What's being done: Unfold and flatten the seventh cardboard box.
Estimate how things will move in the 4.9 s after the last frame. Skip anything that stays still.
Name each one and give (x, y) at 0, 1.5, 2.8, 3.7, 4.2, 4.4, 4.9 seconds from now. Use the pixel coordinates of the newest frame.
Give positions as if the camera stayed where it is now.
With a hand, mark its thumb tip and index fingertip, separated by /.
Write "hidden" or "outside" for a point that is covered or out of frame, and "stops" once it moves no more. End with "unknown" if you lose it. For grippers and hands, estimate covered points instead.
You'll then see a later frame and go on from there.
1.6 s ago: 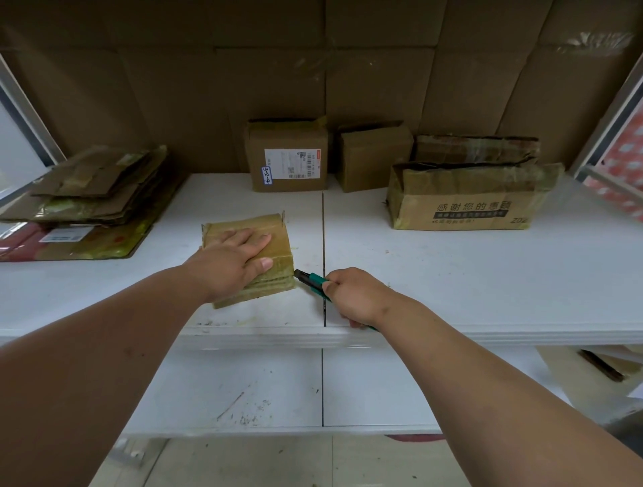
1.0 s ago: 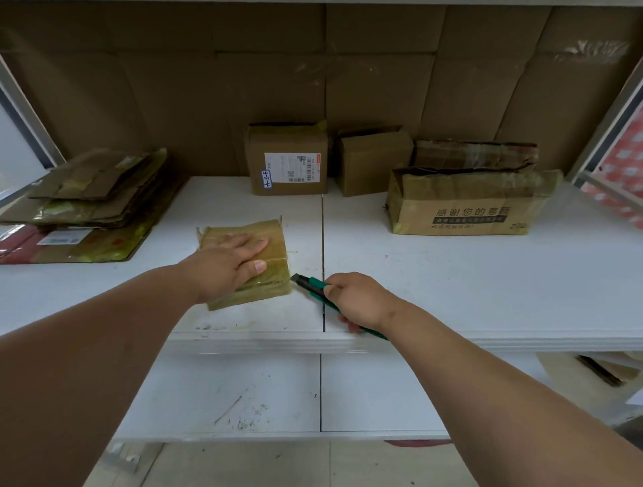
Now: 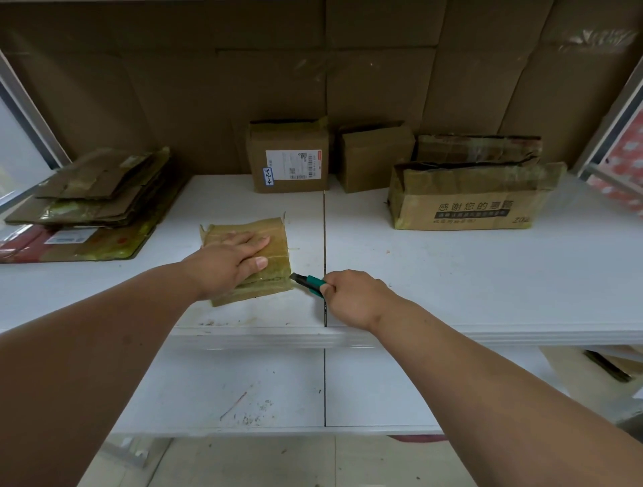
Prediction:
small yellow-taped cardboard box: (247, 260) (241, 258) (247, 250) (249, 250) (252, 245) stops
green utility knife: (323, 289) (318, 287) (314, 295) (293, 307) (295, 314) stops
left hand: (263, 257)/(266, 234) (257, 251)/(257, 229) (260, 246)/(257, 228) (227, 278)/(253, 237) (247, 267)/(259, 232) (241, 268)/(257, 236) (241, 259)/(259, 236)
right hand: (327, 283)/(326, 299) (321, 282)/(323, 296) (321, 284)/(302, 283) (287, 287)/(273, 289) (283, 303)/(272, 299) (285, 306)/(273, 301) (281, 310)/(273, 302)

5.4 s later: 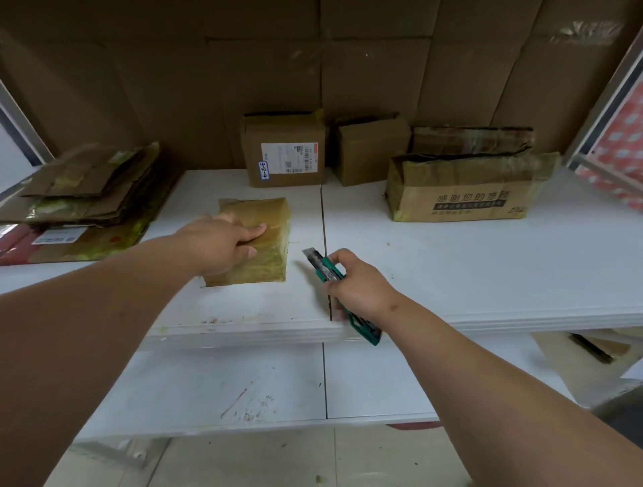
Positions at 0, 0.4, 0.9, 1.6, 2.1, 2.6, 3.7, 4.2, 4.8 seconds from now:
small yellow-taped cardboard box: (250, 241) (250, 245) (250, 245) (252, 244) (253, 245) (253, 246) (237, 240) stops
green utility knife: (343, 296) (324, 275) (318, 270) (319, 267) (319, 268) (316, 271) (315, 275) (310, 284) (312, 282)
left hand: (259, 245)/(268, 221) (270, 243)/(264, 221) (272, 242)/(266, 221) (276, 240)/(267, 221) (276, 238)/(268, 223) (275, 240)/(269, 222) (269, 241)/(245, 237) (261, 237)/(265, 220) (262, 245)/(262, 220)
right hand: (330, 284)/(323, 268) (333, 284)/(321, 260) (324, 277)/(312, 257) (325, 275)/(317, 257) (326, 278)/(315, 256) (329, 288)/(316, 266) (303, 267)/(296, 256) (292, 260)/(286, 267) (298, 261)/(293, 272)

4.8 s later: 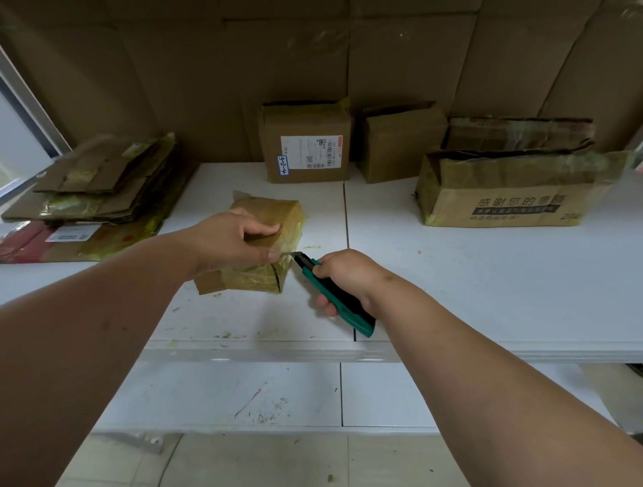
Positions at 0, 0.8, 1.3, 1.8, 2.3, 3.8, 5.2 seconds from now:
small yellow-taped cardboard box: (257, 245) (258, 242) (258, 244) (251, 245) (251, 248) (244, 257) (257, 255)
green utility knife: (335, 295) (326, 290) (331, 307) (336, 314) (327, 317) (367, 280) (367, 280)
left hand: (280, 253)/(281, 224) (271, 249)/(279, 223) (270, 253)/(279, 227) (267, 257)/(275, 228) (265, 261)/(274, 231) (229, 235)/(234, 257) (207, 265)/(213, 230)
right hand: (319, 271)/(313, 282) (307, 270)/(301, 278) (304, 286)/(300, 296) (307, 296)/(302, 305) (310, 297)/(304, 306) (259, 247)/(290, 218) (292, 243)/(296, 222)

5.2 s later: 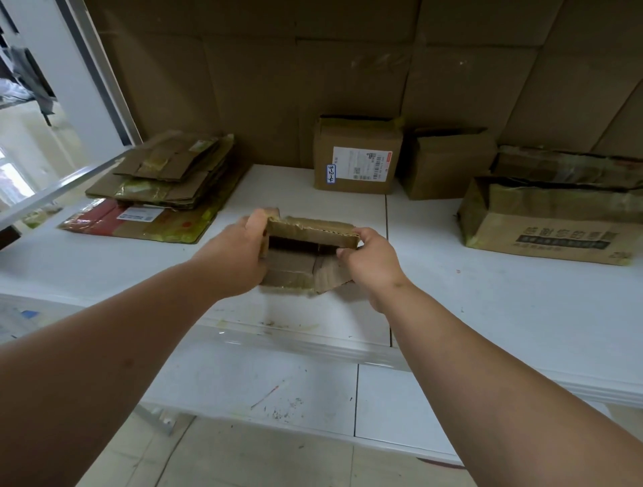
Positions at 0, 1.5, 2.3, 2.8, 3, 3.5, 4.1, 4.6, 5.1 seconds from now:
small yellow-taped cardboard box: (306, 253) (286, 258) (264, 243) (249, 247) (244, 250) (209, 244) (191, 250) (198, 194) (163, 148)
left hand: (261, 257)/(272, 225) (285, 271)/(279, 256) (281, 268)/(278, 237) (283, 287)/(286, 254) (285, 299)/(287, 256) (255, 267)/(258, 240) (255, 288)/(252, 243) (247, 245)/(222, 206) (203, 217)/(174, 170)
right hand: (340, 247)/(345, 228) (300, 280)/(312, 257) (290, 278)/(310, 244) (294, 277)/(313, 247) (294, 279)/(315, 248) (303, 265)/(324, 261) (296, 279)/(333, 264) (317, 231)/(322, 217) (271, 212)/(277, 180)

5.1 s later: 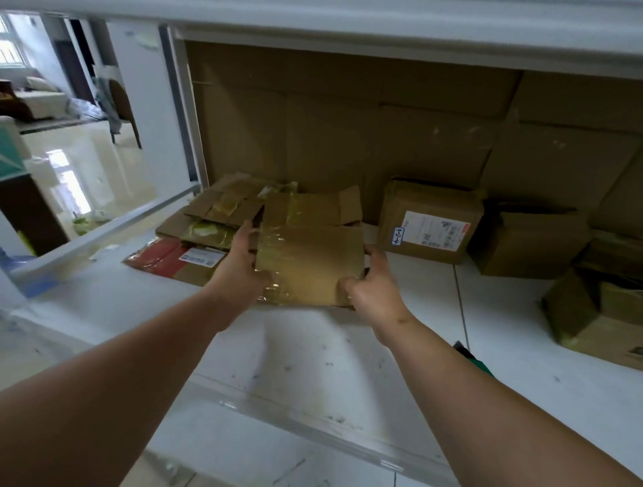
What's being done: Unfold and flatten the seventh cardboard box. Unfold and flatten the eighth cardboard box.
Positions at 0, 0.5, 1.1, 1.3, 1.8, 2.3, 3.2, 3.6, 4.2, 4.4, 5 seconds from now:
small yellow-taped cardboard box: (309, 249) (244, 202) (217, 191) (217, 195) (218, 197) (213, 190) (254, 202) stops
long cardboard box with Chinese print: (601, 317) (601, 317) (601, 317) (601, 317) (601, 317) (601, 317) (601, 317) (601, 317) (579, 326) (565, 321) (496, 297)
left hand: (273, 276)/(251, 223) (220, 222)/(224, 202) (195, 215)/(206, 201) (203, 219)/(210, 210) (221, 226)/(222, 210) (242, 216)/(237, 199) (425, 276)/(411, 251) (479, 293)/(463, 264) (611, 325)/(572, 280) (617, 328)/(571, 281) (560, 298)/(533, 276)
right hand: (346, 279)/(356, 245) (272, 232)/(280, 212) (240, 219)/(249, 204) (242, 226)/(249, 212) (236, 234)/(242, 218) (272, 232)/(272, 216) (499, 299)/(489, 281) (573, 344)/(560, 315) outside outside outside

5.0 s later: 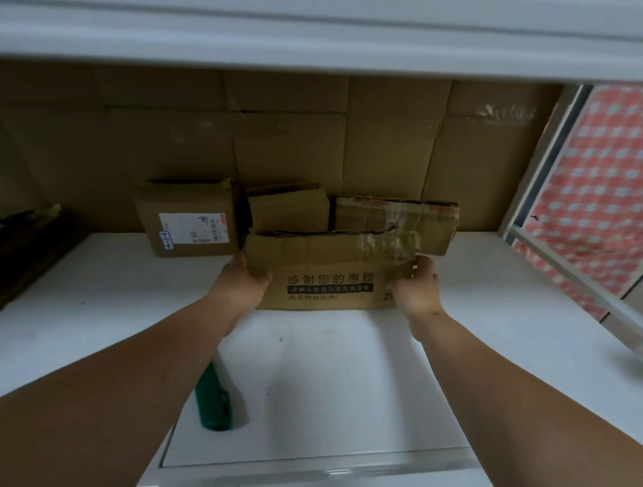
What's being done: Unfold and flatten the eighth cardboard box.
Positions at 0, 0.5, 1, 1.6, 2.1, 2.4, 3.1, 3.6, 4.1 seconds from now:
green utility knife: (210, 390) (210, 390) (210, 390) (210, 390) (231, 360) (219, 352) (204, 344) (183, 342) (180, 350)
long cardboard box with Chinese print: (330, 271) (221, 258) (51, 320) (38, 325) (44, 322) (41, 322) (36, 319) stops
left hand: (270, 267)/(259, 253) (136, 251)/(119, 229) outside (89, 317)/(97, 271) (105, 307)/(107, 285) (103, 306)/(105, 283) (93, 298)/(114, 279) (103, 308)/(114, 285) (101, 311)/(114, 287)
right hand: (396, 284)/(404, 263) (291, 260)/(318, 238) (144, 285)/(160, 270) (182, 342)/(210, 312) (218, 332)/(230, 339) (213, 321)/(204, 329) (204, 323)/(183, 332) (191, 332)/(180, 354) (194, 346)/(189, 367)

